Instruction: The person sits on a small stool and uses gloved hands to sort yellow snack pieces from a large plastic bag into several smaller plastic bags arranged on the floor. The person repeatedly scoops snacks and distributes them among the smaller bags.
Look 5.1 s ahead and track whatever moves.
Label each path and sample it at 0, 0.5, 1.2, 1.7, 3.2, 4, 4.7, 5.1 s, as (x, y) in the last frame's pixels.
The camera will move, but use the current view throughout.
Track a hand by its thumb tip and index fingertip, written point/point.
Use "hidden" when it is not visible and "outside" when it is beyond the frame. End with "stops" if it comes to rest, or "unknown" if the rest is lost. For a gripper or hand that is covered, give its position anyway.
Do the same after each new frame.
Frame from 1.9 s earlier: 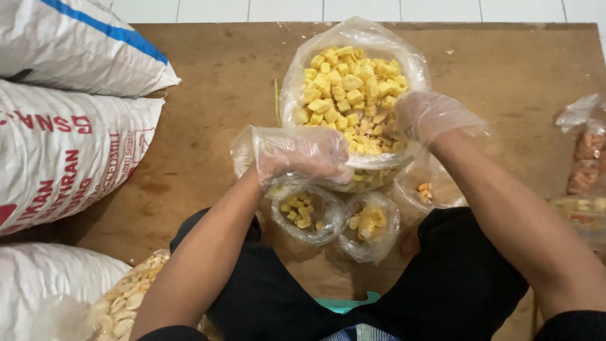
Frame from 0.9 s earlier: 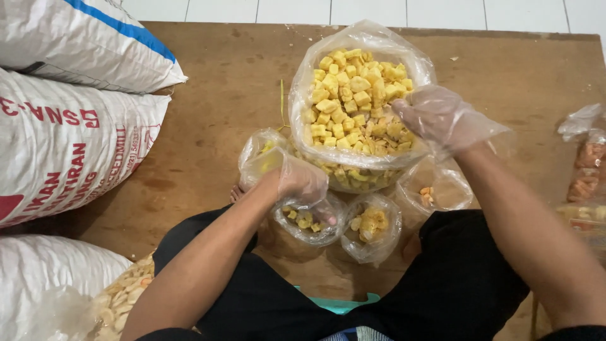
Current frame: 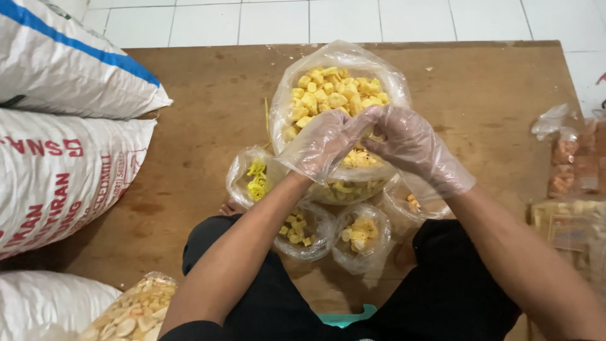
left hand: (381, 136)/(372, 154) (384, 155)/(380, 167) (296, 190)/(306, 200) (309, 194)/(306, 190) (345, 128)/(352, 95) (349, 137)/(349, 134) (341, 137)/(353, 102) (353, 135)/(358, 100)
right hand: (359, 144)/(365, 132) (378, 134)/(375, 126) (362, 134)/(374, 126) (366, 132)/(379, 125) (386, 181)/(390, 182) (372, 139)/(367, 118) (389, 177)/(384, 176) (390, 147)/(385, 142)

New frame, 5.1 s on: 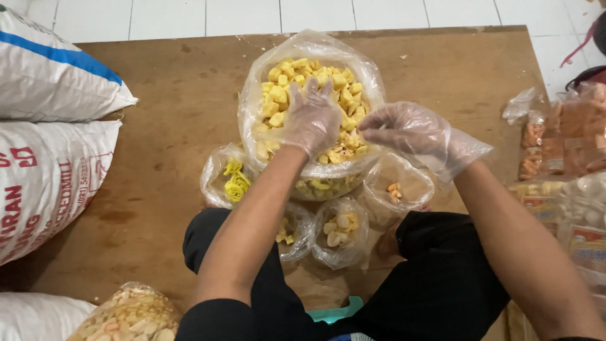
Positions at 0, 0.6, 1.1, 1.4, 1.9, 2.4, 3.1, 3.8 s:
left hand: (326, 130)/(331, 93) (350, 115)/(342, 126) (320, 131)/(316, 135) (323, 128)/(319, 130) (322, 127)/(317, 129) (334, 147)/(315, 124) (322, 155)/(319, 155) (327, 131)/(325, 133)
right hand: (364, 142)/(359, 136) (349, 130)/(348, 110) (371, 164)/(364, 157) (365, 136)/(364, 127) (361, 121)/(369, 121) (345, 123)/(355, 123) (350, 129)/(362, 132) (376, 132)/(376, 141)

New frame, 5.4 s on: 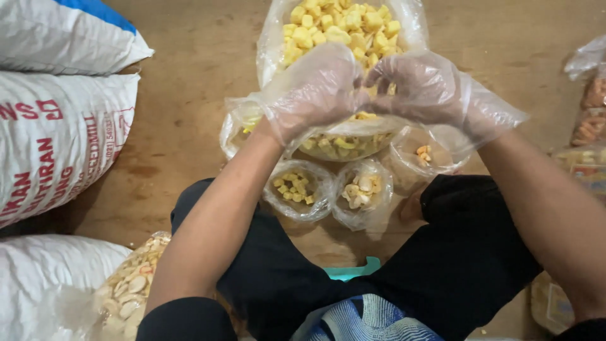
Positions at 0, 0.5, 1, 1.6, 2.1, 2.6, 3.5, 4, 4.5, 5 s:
left hand: (357, 89)/(355, 95) (342, 184)/(331, 186) (318, 135)/(313, 140) (319, 94)/(323, 99) (335, 94)/(334, 101) (325, 113)/(319, 115) (323, 101)/(320, 109) (338, 102)/(337, 110) (338, 98)/(333, 101) (358, 85)/(355, 97)
right hand: (364, 103)/(371, 92) (358, 76)/(368, 73) (350, 100)/(336, 93) (332, 108)/(323, 95) (335, 91)/(347, 94) (382, 126)/(377, 128) (362, 106)/(354, 98) (356, 128)/(347, 116) (361, 101)/(355, 82) (389, 111)/(387, 109)

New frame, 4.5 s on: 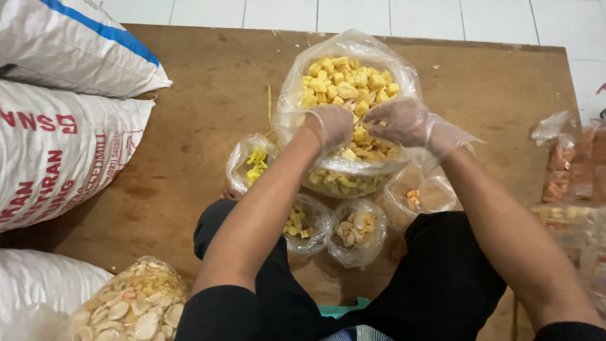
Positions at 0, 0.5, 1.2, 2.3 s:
left hand: (344, 135)/(338, 138) (365, 125)/(361, 134) (346, 139)/(344, 147) (351, 105)/(353, 112)
right hand: (365, 138)/(360, 122) (391, 147)/(389, 146) (391, 161)/(388, 155) (351, 118)/(348, 102)

